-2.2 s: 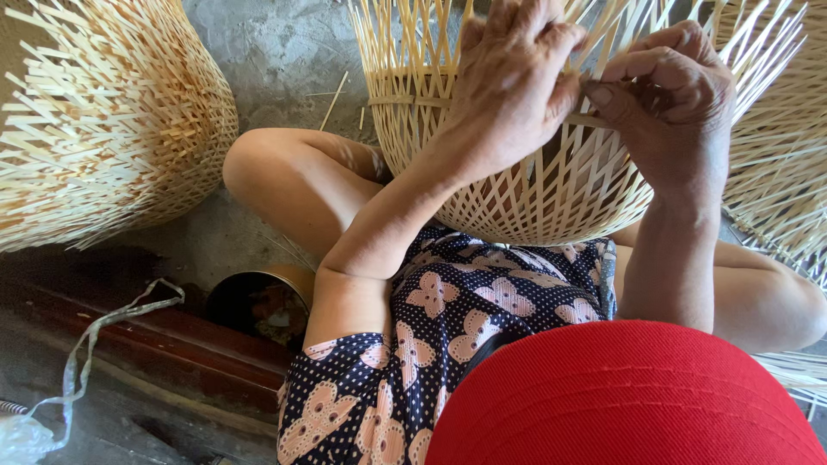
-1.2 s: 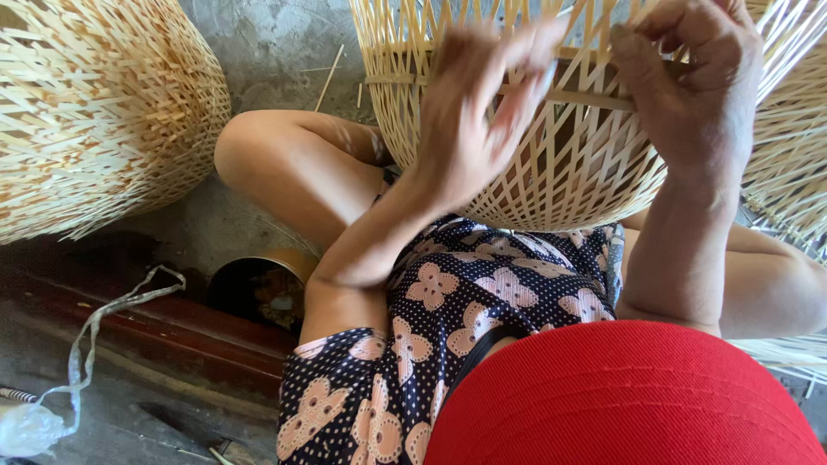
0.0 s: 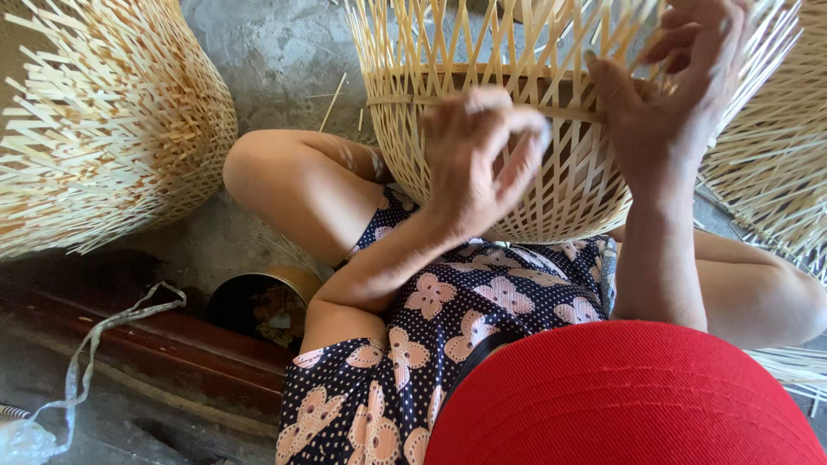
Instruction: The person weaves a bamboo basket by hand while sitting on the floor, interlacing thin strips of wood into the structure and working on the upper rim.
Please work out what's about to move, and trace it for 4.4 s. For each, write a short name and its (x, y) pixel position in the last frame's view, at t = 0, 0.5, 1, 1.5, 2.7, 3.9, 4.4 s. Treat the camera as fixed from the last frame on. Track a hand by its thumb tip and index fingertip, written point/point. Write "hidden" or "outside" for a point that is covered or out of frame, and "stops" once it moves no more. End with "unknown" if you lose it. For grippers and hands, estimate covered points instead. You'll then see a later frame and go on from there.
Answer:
left hand: (547, 134)/(536, 126) (563, 71)/(559, 30) (571, 83)/(573, 69) (554, 51)/(543, 28) (554, 107)/(542, 85) (523, 160)/(511, 109) (519, 165)/(522, 122)
right hand: (613, 72)/(660, 38) (662, 88)/(669, 69) (633, 73)/(637, 68) (620, 84)/(613, 57) (536, 86)/(562, 42) (608, 60)/(617, 30) (609, 60)/(627, 58)

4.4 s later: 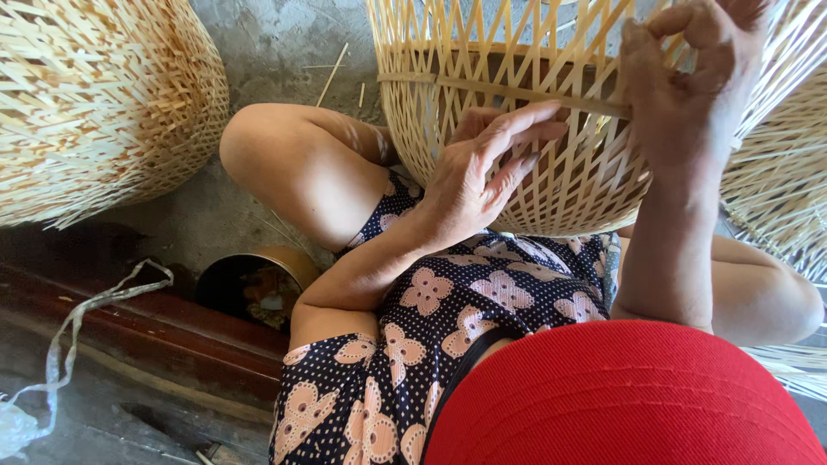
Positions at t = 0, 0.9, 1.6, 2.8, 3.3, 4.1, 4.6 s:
open-weave bamboo basket: (553, 107) (541, 121) (548, 117) (544, 111) (546, 114) (552, 113) (557, 111)
left hand: (530, 159)/(539, 115) (352, 33)/(365, 39) (606, 87)/(603, 33) (603, 95)/(597, 82) (595, 74)/(586, 36) (598, 107)/(589, 87) (593, 107)/(592, 92)
right hand: (631, 54)/(651, 52) (738, 123)/(721, 96) (660, 93)/(667, 87) (650, 119)/(669, 101) (622, 94)/(640, 75) (632, 115)/(649, 99) (559, 100)/(578, 60)

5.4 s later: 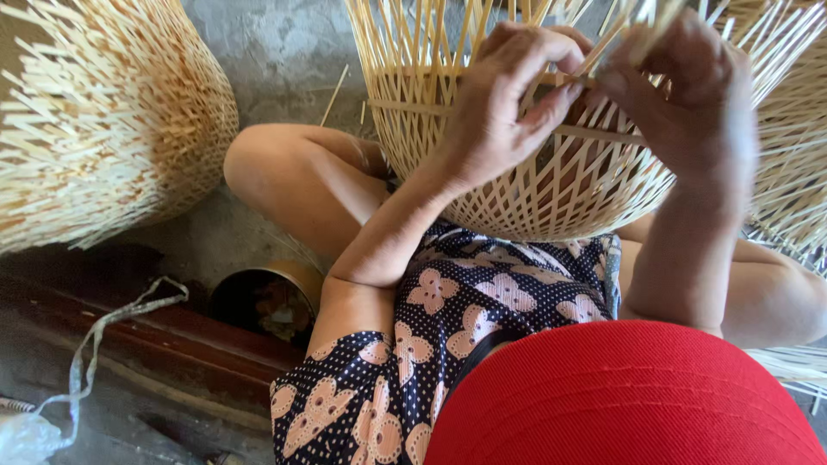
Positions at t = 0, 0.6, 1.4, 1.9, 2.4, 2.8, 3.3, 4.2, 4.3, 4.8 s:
left hand: (578, 85)/(577, 65) (601, 105)/(604, 58) (556, 195)/(554, 121) (514, 165)/(517, 136) (364, 41)/(375, 55) (345, 43)/(353, 41) (594, 93)/(588, 61) (581, 116)/(576, 112) (588, 123)/(580, 111) (584, 107)/(591, 92)
right hand: (598, 87)/(609, 66) (640, 118)/(659, 72) (643, 79)/(655, 58) (697, 80)/(710, 68) (731, 120)/(721, 94) (699, 96)/(695, 90) (669, 110)/(661, 106) (574, 95)/(597, 69) (601, 87)/(614, 69) (608, 86)/(624, 61)

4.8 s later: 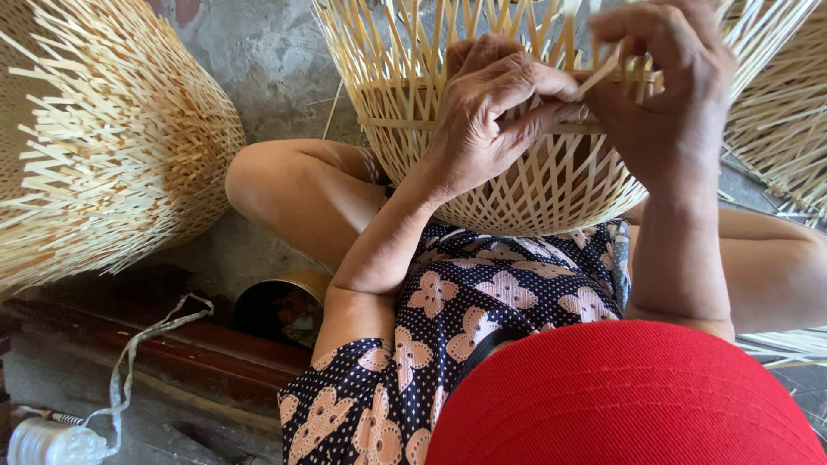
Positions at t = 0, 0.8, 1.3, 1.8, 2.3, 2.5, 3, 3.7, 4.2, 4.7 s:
left hand: (563, 105)/(567, 90) (536, 88)/(528, 70) (555, 90)/(540, 47) (554, 118)/(544, 104) (536, 100)/(529, 94) (541, 94)/(534, 71) (451, 128)/(404, 58) (312, 61)/(280, 33) (346, 66)/(354, 58) (417, 81)/(411, 60)
right hand: (586, 81)/(599, 55) (560, 112)/(572, 61) (605, 118)/(619, 115) (541, 115)/(537, 75) (558, 96)/(563, 88) (591, 91)/(614, 61) (727, 134)/(785, 52) (783, 112)/(815, 63) (722, 81)/(711, 58) (782, 100)/(808, 68)

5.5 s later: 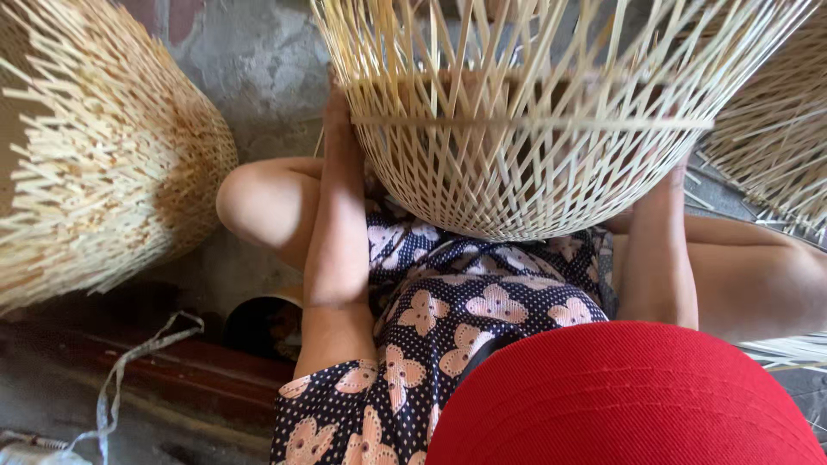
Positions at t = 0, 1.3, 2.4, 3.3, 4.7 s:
left hand: (328, 64)/(368, 66) (561, 25)/(545, 0) (596, 44)/(582, 27) (575, 28)/outside (575, 38)/outside
right hand: (687, 82)/(668, 75) (639, 32)/(660, 8) (628, 30)/(654, 8) (605, 24)/outside (589, 69)/(604, 23)

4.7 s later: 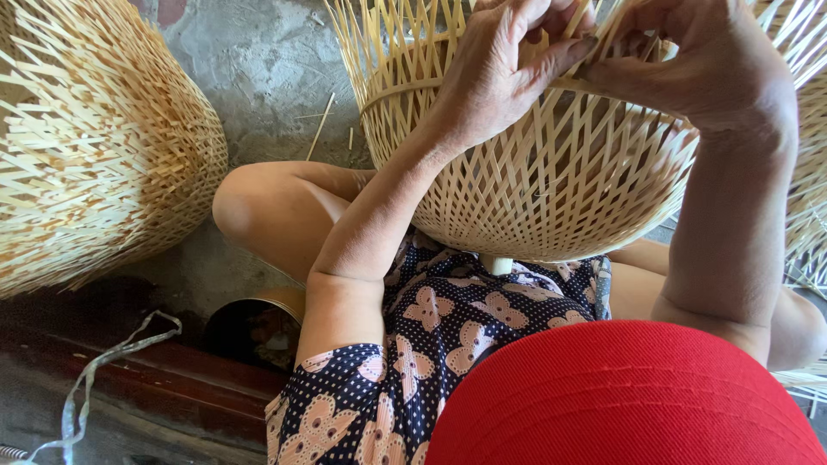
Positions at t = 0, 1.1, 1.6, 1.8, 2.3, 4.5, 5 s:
left hand: (587, 50)/(582, 2) (578, 50)/(574, 17) (580, 50)/(555, 44) (578, 40)/(570, 2) (582, 37)/(574, 17) (584, 37)/outside (592, 35)/outside
right hand: (596, 81)/(611, 40) (543, 69)/(551, 21) (577, 40)/(583, 18) (629, 35)/(634, 12) unknown

